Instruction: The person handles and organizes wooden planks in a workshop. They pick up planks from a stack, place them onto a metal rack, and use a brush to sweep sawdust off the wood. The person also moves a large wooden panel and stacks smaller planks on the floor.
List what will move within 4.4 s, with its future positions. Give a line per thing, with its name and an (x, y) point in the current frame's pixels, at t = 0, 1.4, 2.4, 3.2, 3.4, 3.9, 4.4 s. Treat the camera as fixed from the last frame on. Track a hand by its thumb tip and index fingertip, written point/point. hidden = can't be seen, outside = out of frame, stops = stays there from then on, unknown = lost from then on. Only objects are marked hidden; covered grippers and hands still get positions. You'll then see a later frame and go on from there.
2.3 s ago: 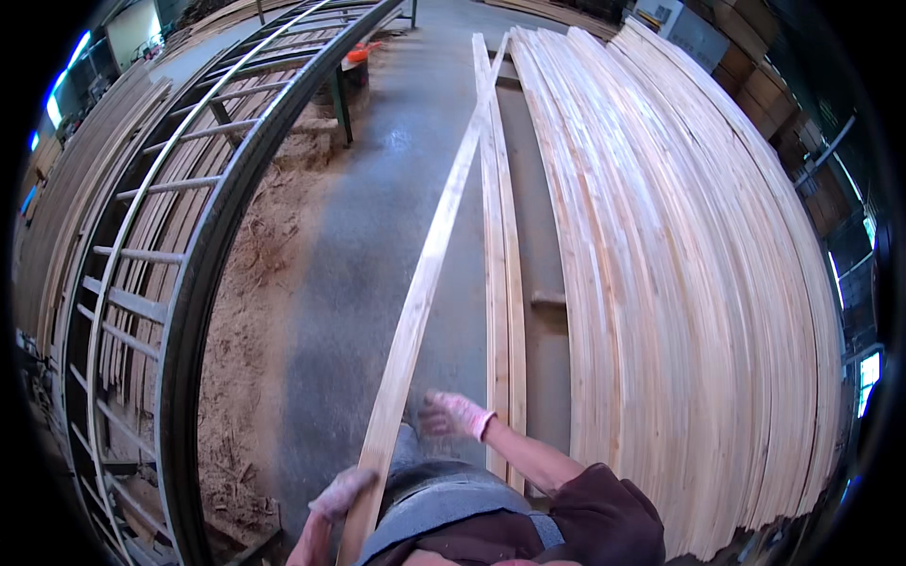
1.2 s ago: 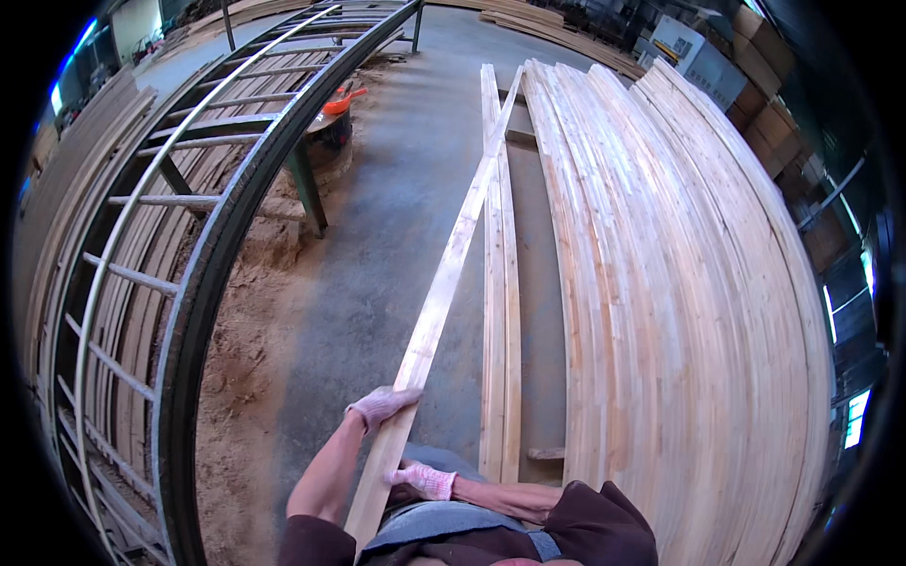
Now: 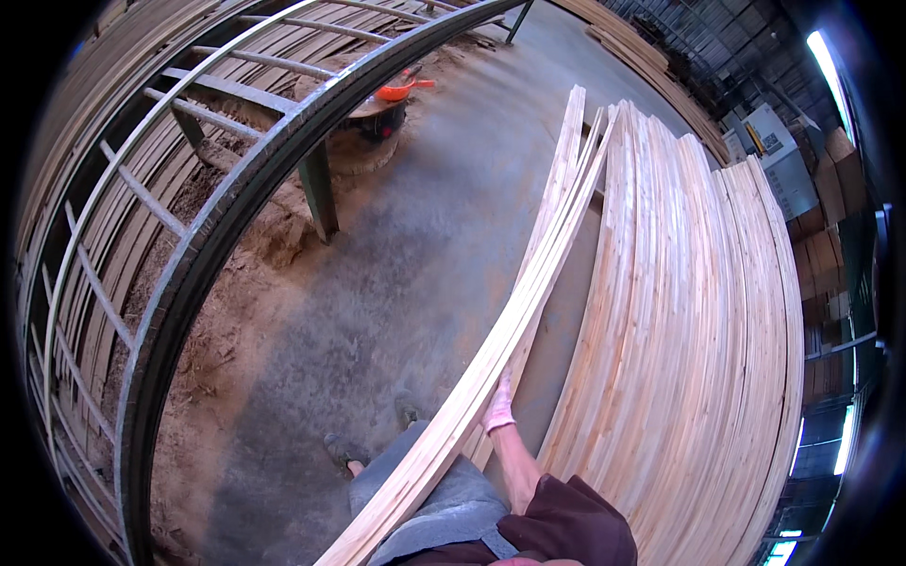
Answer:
small bundle of long wooden planks: (493, 354) (149, 280) (104, 301) (137, 292) (135, 300) (133, 314) (129, 298)
right hand: (510, 366)/(485, 363) (189, 268)/(176, 260) (129, 290)/(136, 284) (144, 287)/(156, 293) (148, 294)/(158, 296) (133, 325)/(144, 330) (124, 317)/(139, 331)

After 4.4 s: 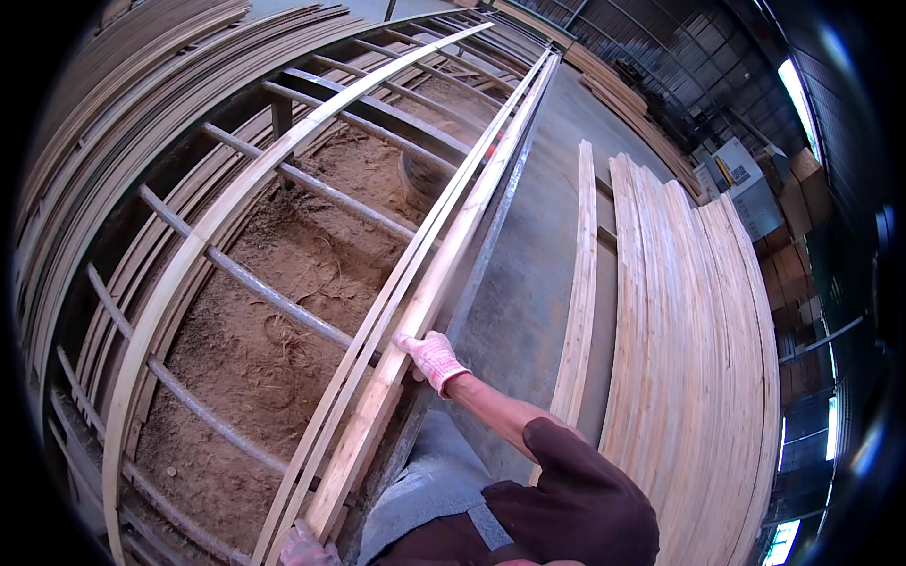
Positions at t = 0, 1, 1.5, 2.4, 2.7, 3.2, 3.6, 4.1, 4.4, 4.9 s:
small bundle of long wooden planks: (408, 314) (308, 539) (314, 544) outside outside outside outside hidden hidden hidden
left hand: (333, 544)/(299, 519) (363, 527)/(342, 524) (362, 512)/(323, 511) (316, 535)/(277, 549) (310, 533)/(277, 542) outside outside outside outside outside
right hand: (397, 335)/(409, 350) (411, 386)/(384, 371) (364, 425)/(348, 401) (373, 432)/(362, 417) (326, 459)/(311, 435) outside unknown

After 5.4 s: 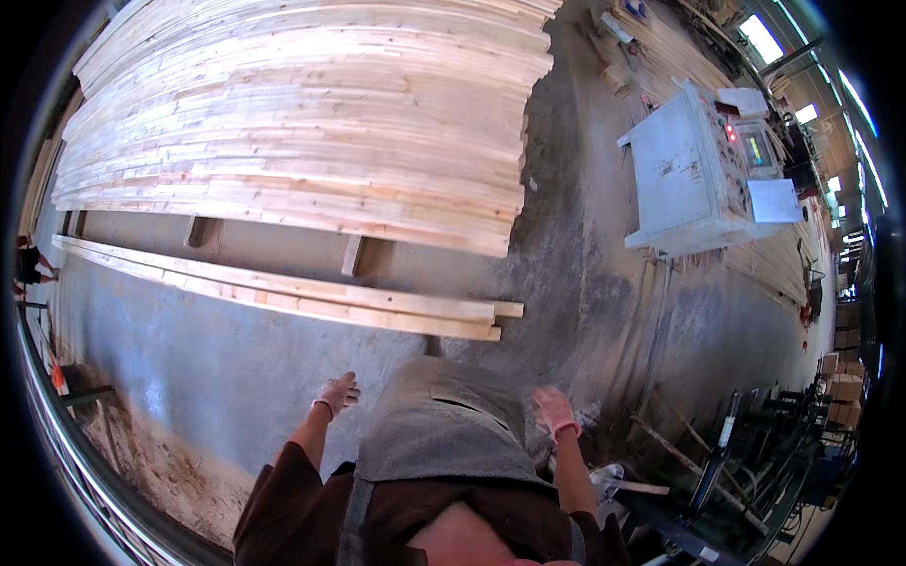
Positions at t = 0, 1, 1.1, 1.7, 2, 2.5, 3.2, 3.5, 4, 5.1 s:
thick bundle of long wooden planks: hidden outside outside (431, 17) (416, 35) (411, 48) (417, 56) (424, 58) (431, 59) (435, 40)
left hand: (354, 373)/(357, 384) (518, 183)/(518, 201) (513, 176)/(515, 192) (539, 23)/(527, 21) (535, 27)/(526, 25) (539, 34)/(529, 31) (539, 35)/(528, 30) (540, 34)/(529, 29) (541, 34)/(527, 30) (529, 28)/(519, 26)
right hand: (533, 404)/(534, 391) (622, 129)/(625, 139) (607, 102)/(614, 109) (548, 47)/(546, 50) (546, 48)/(543, 51) (548, 47)/(546, 50) (545, 57)/(541, 60) (546, 57)/(542, 58) (549, 54)/(544, 58) (533, 54)/(529, 58)

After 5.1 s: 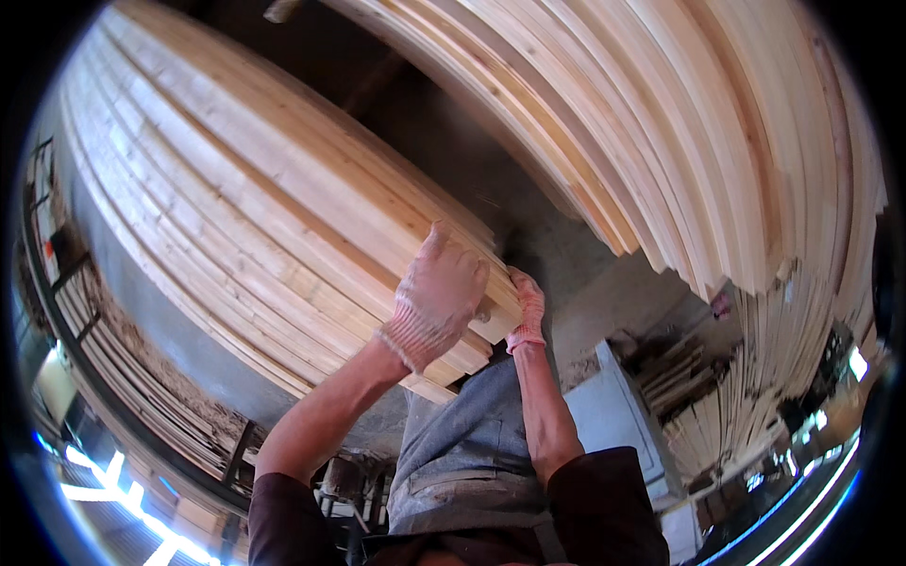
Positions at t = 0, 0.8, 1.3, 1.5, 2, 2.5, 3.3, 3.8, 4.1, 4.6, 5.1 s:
thick bundle of long wooden planks: (304, 149) (200, 80) (149, 106) (130, 104) (104, 127) (95, 142) (108, 139) (108, 125) (97, 133) (65, 161) (52, 260)
left hand: (480, 316)/(478, 274) (469, 334)/(402, 287) (503, 341)/(474, 301) (530, 352)/(492, 309) (499, 388)/(470, 340) (515, 397)/(477, 344) (486, 391)/(466, 341) (496, 386)/(461, 343) (497, 425)/(456, 367) outside/(520, 477) outside
right hand: (517, 273)/(508, 268) (485, 219)/(479, 232) (479, 236)/(460, 257) (491, 242)/(472, 259) (481, 255)/(467, 266) (498, 264)/(483, 268) (461, 292)/(449, 279) (471, 267)/(457, 262) (487, 265)/(472, 259) (630, 262)/(607, 246) (506, 374)/(480, 347)

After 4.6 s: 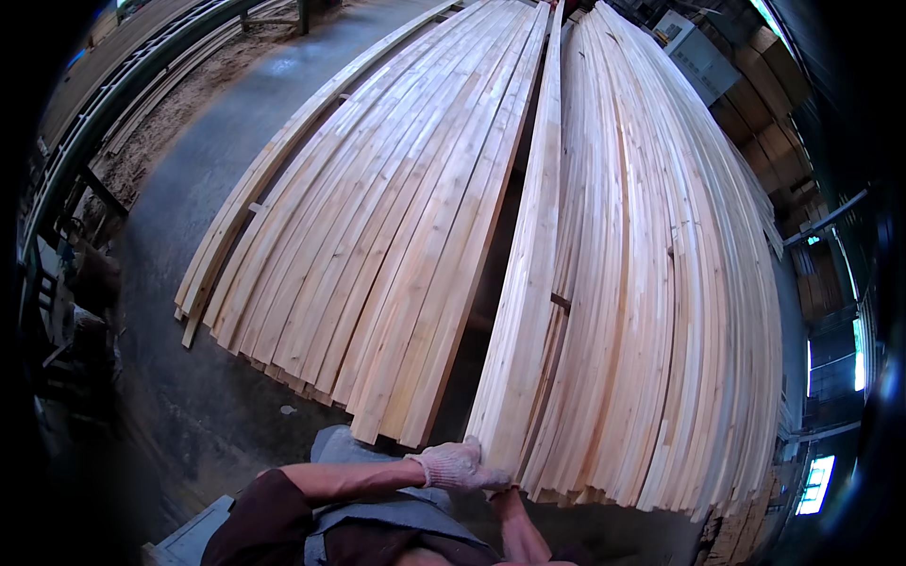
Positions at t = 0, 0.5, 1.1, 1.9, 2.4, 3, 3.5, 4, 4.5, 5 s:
thick bundle of long wooden planks: (538, 226) (497, 213) (334, 152) (223, 142) (191, 127) (173, 78) (163, 74) (154, 70) (123, 74) (121, 87)
left hand: (505, 491)/(480, 460) (430, 520)/(409, 464) (282, 369)/(270, 349) (153, 293)/(167, 291) (147, 216)/(153, 243) (88, 201)/(93, 220) (72, 239)/(74, 248) (89, 159)/(90, 165) (60, 146)/(58, 150) (56, 160)/(57, 166)
right hand: (514, 468)/(508, 458) (474, 440)/(467, 427) (316, 347)/(310, 340) (209, 300)/(208, 296) (150, 264)/(144, 260) (138, 181)/(132, 190) (146, 125)/(141, 132) (107, 137)/(105, 144) (79, 118)/(80, 121) (71, 131)/(73, 135)

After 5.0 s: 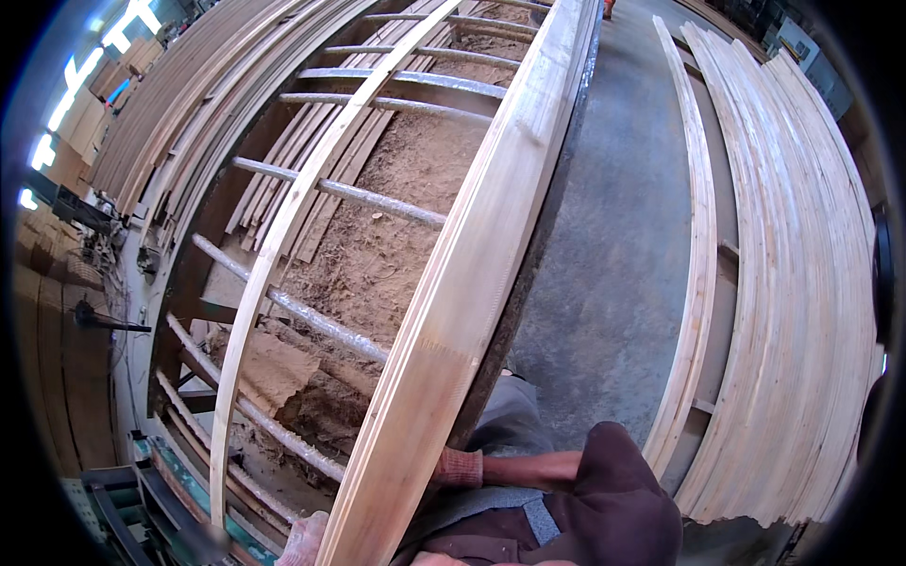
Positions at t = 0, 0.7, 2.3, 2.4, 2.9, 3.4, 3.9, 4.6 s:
thick bundle of long wooden planks: (481, 241) (435, 344) (316, 442) (321, 419) (354, 341) (360, 340) (342, 346) (327, 363)
left hand: (338, 525)/(335, 517) (352, 463)/(362, 463) (314, 440)/(283, 412) (308, 429)/(274, 404) (390, 406)/(327, 382) (316, 453)/(329, 398) (376, 396)/(329, 387) (368, 390)/(323, 384)
right hand: (389, 481)/(373, 461) (412, 388)/(376, 290) (368, 294)/(341, 275) (357, 288)/(334, 270) (320, 274)/(331, 263) (343, 286)/(314, 262) (329, 288)/(309, 265) (336, 286)/(317, 264)

